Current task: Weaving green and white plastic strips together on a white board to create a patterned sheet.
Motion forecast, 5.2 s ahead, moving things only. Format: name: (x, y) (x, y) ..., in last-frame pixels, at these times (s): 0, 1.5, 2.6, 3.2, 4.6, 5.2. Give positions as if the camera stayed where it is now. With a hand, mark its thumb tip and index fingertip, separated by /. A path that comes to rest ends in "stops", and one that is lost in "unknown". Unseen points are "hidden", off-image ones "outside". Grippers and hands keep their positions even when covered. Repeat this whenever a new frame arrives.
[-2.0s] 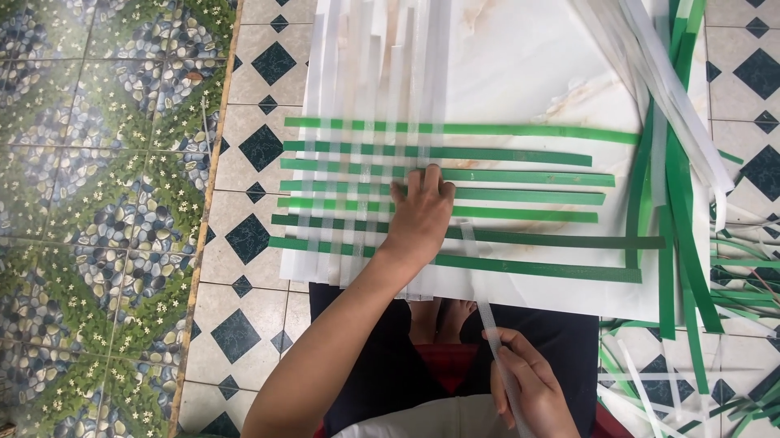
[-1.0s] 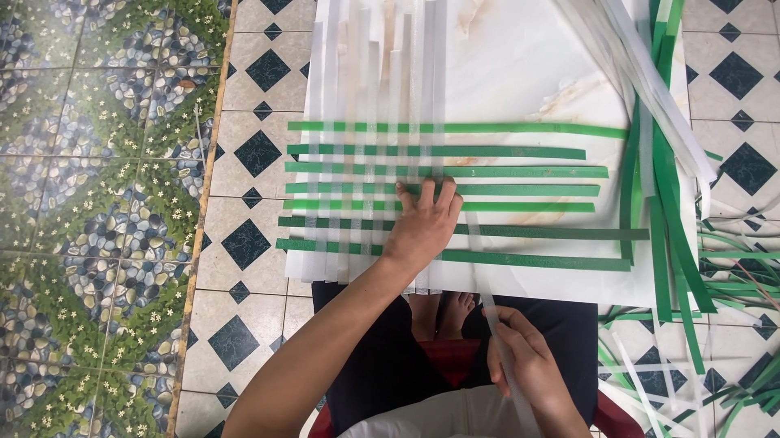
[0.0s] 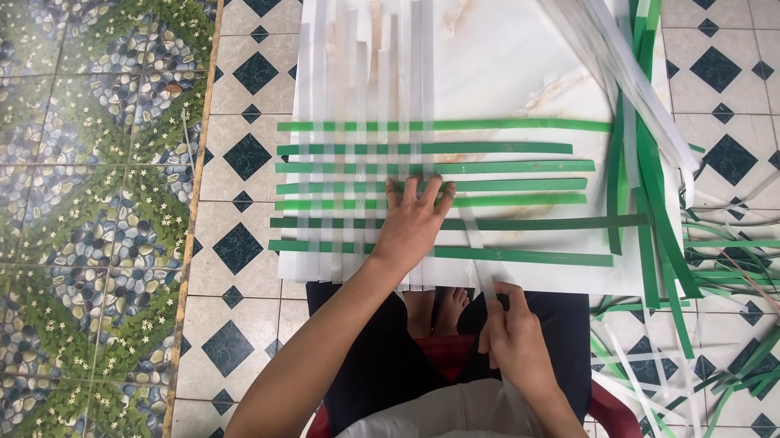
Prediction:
translucent white plastic strip: (500, 319) (491, 316) (487, 302) (487, 301) (488, 294) (503, 289)
left hand: (419, 219)/(449, 185) (442, 209)/(452, 188) (447, 175)/(451, 169) (428, 176)/(450, 163) (446, 167)/(463, 152) (453, 176)/(466, 153)
right hand: (495, 305)/(491, 291) (486, 267)/(479, 268) (489, 304)/(470, 312) (490, 306)/(470, 310) (487, 291)/(474, 299) (501, 287)/(502, 280)

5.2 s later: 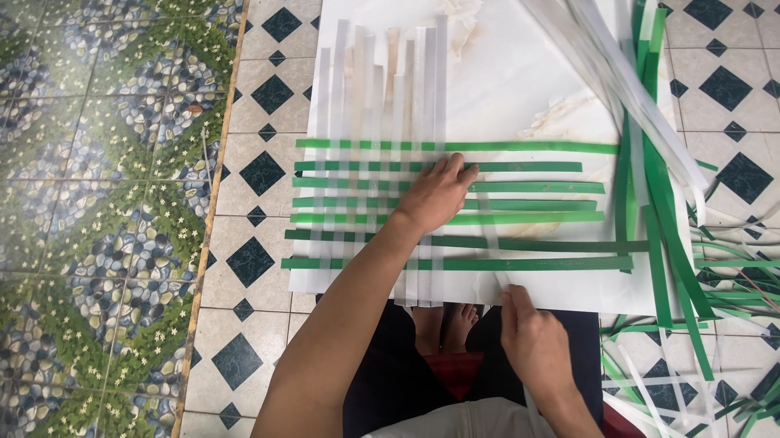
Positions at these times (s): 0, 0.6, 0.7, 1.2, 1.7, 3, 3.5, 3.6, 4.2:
translucent white plastic strip: (508, 304) (503, 303) (504, 302) (501, 301) (505, 305) (504, 292) (500, 275) (498, 272) (494, 252)
left hand: (459, 193)/(472, 171) (449, 190)/(479, 180) (442, 192)/(479, 180) (472, 199)/(477, 183) (477, 205)/(477, 184) (477, 159)/(477, 133) (480, 167)/(478, 148) (480, 164)/(477, 146) (431, 211)/(423, 169)
right hand: (506, 303)/(507, 295) (502, 297)/(491, 307) (502, 299)/(492, 308) (499, 298)/(490, 306) (501, 305)/(492, 312) (504, 299)/(489, 317) (500, 269)/(483, 294) (499, 287)/(489, 312) (514, 320)/(502, 338)

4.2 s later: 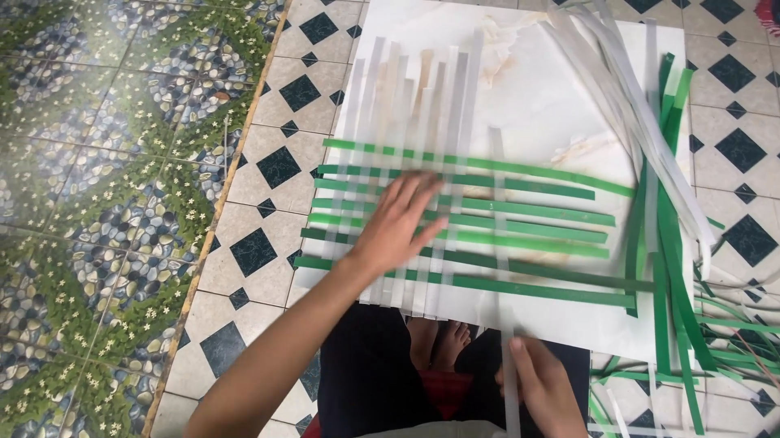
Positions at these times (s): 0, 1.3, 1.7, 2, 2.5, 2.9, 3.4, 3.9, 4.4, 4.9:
translucent white plastic strip: (503, 274) (480, 198) (474, 189) (473, 187) (469, 168) stops
left hand: (450, 224)/(447, 184) (455, 293)/(451, 233) (453, 292)/(452, 238) (452, 292)/(452, 237) (346, 230)/(344, 198) (368, 239)/(356, 200) (386, 238)/(362, 195) (394, 243)/(367, 195) (387, 239)/(367, 194) (388, 240)/(368, 197)
right hand: (516, 343)/(501, 360) (473, 337)/(478, 319) (464, 313)/(466, 298) (456, 319)/(459, 300) (450, 280)/(480, 221) (440, 275)/(473, 215) (441, 267)/(467, 215) (443, 263)/(465, 218) (440, 261)/(457, 221) (582, 287)/(575, 281)

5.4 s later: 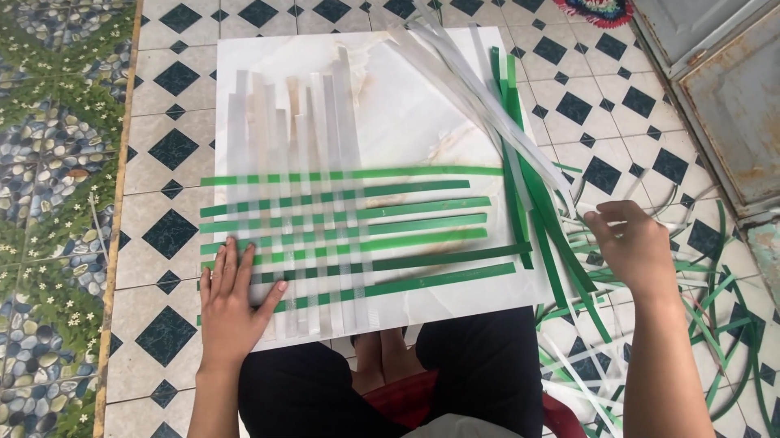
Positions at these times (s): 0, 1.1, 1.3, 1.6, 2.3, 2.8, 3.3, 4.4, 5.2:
translucent white plastic strip: hidden hidden hidden (484, 117) (409, 166) (367, 193) (369, 210) (343, 274) (414, 312)
left hand: (285, 287)/(252, 246) (283, 287)/(251, 249) (282, 287)/(251, 248) (281, 289)/(249, 251) (280, 290)/(245, 254) (278, 292)/(243, 257) (278, 293)/(242, 258) (228, 318)/(226, 264) (346, 357)/(362, 344)
right hand: (587, 220)/(596, 218) (560, 192)/(569, 190) (528, 169)/(544, 162) (530, 171)/(538, 172) (425, 241)/(426, 219) (377, 292)/(386, 257) (377, 299)/(378, 272) (462, 380)/(448, 364) (469, 367)/(497, 362)

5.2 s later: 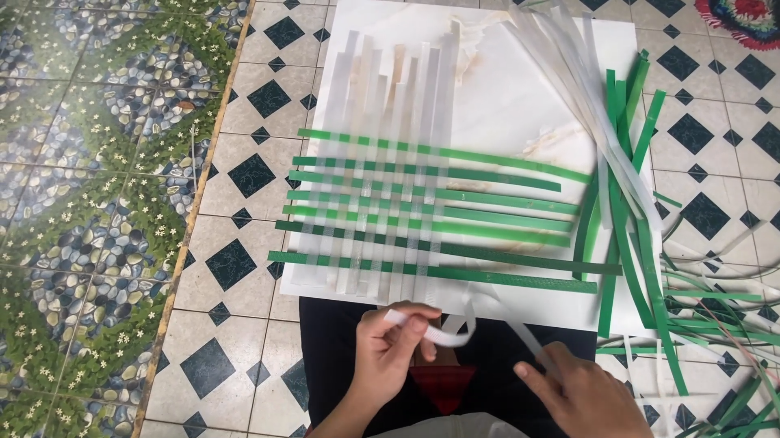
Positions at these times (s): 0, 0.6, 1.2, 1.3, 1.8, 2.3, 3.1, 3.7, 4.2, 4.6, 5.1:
translucent white plastic strip: (485, 298) (471, 362) (509, 364) (501, 363) (491, 357) (500, 346) (487, 338) (492, 343) (494, 336) (489, 327) (484, 321)
left hand: (419, 321)/(435, 313) (424, 314)/(437, 309) (440, 266)/(440, 246) (438, 261)/(442, 245) (434, 259)/(445, 233) (436, 257)/(447, 232) (434, 258)/(442, 232) (449, 227)/(447, 212) (459, 224)/(449, 209) (463, 224)/(450, 210) (459, 222)/(458, 200)
right hand: (525, 369)/(555, 374) (500, 395)/(499, 394) (505, 352)/(500, 387) (497, 351)/(484, 374) (480, 336)/(471, 325) (493, 324)/(481, 329) (483, 309)/(468, 327) (487, 310)/(472, 331) (490, 305)/(476, 326) (486, 299)/(472, 318) (479, 300)/(480, 307)

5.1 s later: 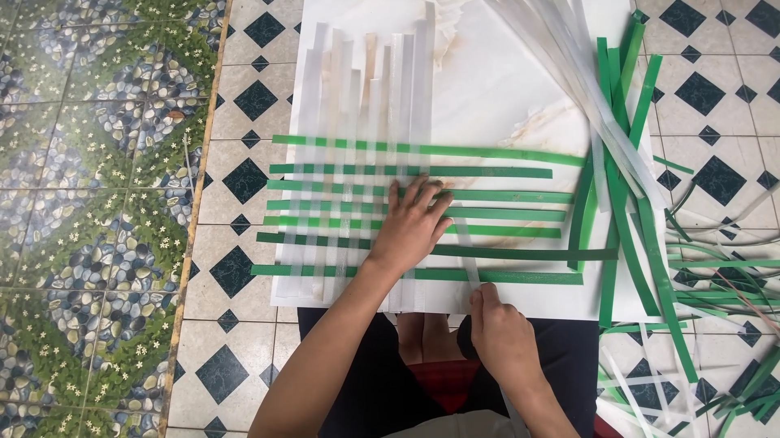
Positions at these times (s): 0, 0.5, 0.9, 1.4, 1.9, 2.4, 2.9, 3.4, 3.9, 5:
translucent white plastic strip: (484, 322) (487, 319) (498, 317) (498, 316) (503, 313) (495, 307) (491, 309) (495, 306) (489, 302) (480, 302)
left hand: (450, 220)/(447, 198) (449, 222)/(448, 200) (452, 222)/(451, 201) (452, 224)/(453, 200) (461, 187)/(454, 157) (456, 182)/(453, 170) (458, 184)/(450, 135) (462, 184)/(452, 158) stops
right hand: (477, 300)/(480, 308) (480, 297)/(482, 303) (490, 302)/(477, 327) (500, 317)/(497, 348) (507, 313)/(502, 346) (496, 304)/(493, 335) (488, 301)/(496, 323) (493, 295)/(502, 311) (486, 299)/(491, 311) (481, 299)/(482, 308)

